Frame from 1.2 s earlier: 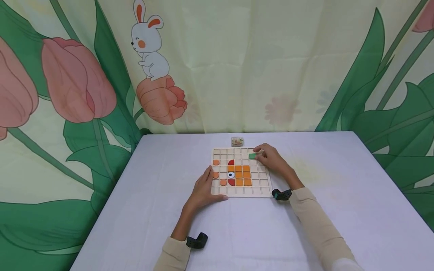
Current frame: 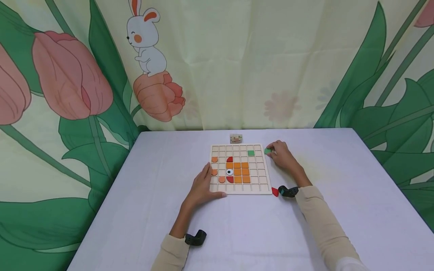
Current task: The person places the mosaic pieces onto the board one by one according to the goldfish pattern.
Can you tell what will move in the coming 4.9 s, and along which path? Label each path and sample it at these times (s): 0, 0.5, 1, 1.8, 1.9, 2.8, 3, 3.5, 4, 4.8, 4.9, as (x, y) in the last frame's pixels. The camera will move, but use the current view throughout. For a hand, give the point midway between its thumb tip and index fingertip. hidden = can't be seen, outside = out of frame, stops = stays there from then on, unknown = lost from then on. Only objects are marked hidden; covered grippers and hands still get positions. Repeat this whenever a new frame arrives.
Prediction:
green square tile: (268, 151) (266, 151) (258, 154) (252, 159) stops
right hand: (271, 151) (269, 151) (259, 155) (254, 159) (254, 159) (254, 159) (254, 159) (265, 155) (274, 159) stops

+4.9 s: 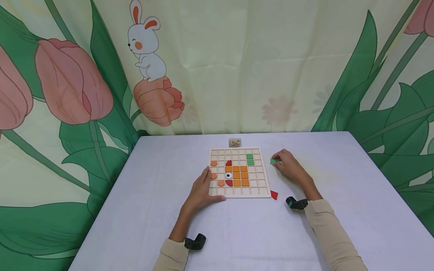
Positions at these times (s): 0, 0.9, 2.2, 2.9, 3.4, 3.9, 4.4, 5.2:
green square tile: (274, 161) (262, 161) (258, 162) stops
red mosaic piece: (274, 195) (274, 195) (274, 195) (274, 195) (274, 195) (274, 195) (274, 191) (275, 181)
right hand: (276, 161) (263, 162) (259, 163) (260, 162) (265, 169) (274, 188) (277, 193) (276, 183)

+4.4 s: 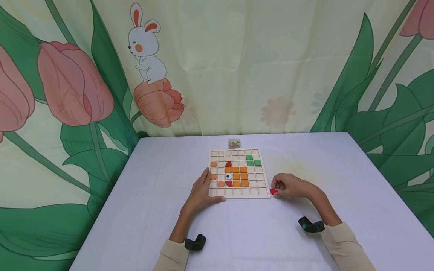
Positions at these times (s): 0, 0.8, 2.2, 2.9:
red mosaic piece: (274, 191) (275, 181) (253, 182) (253, 182)
right hand: (277, 193) (275, 183) (253, 186) (252, 185)

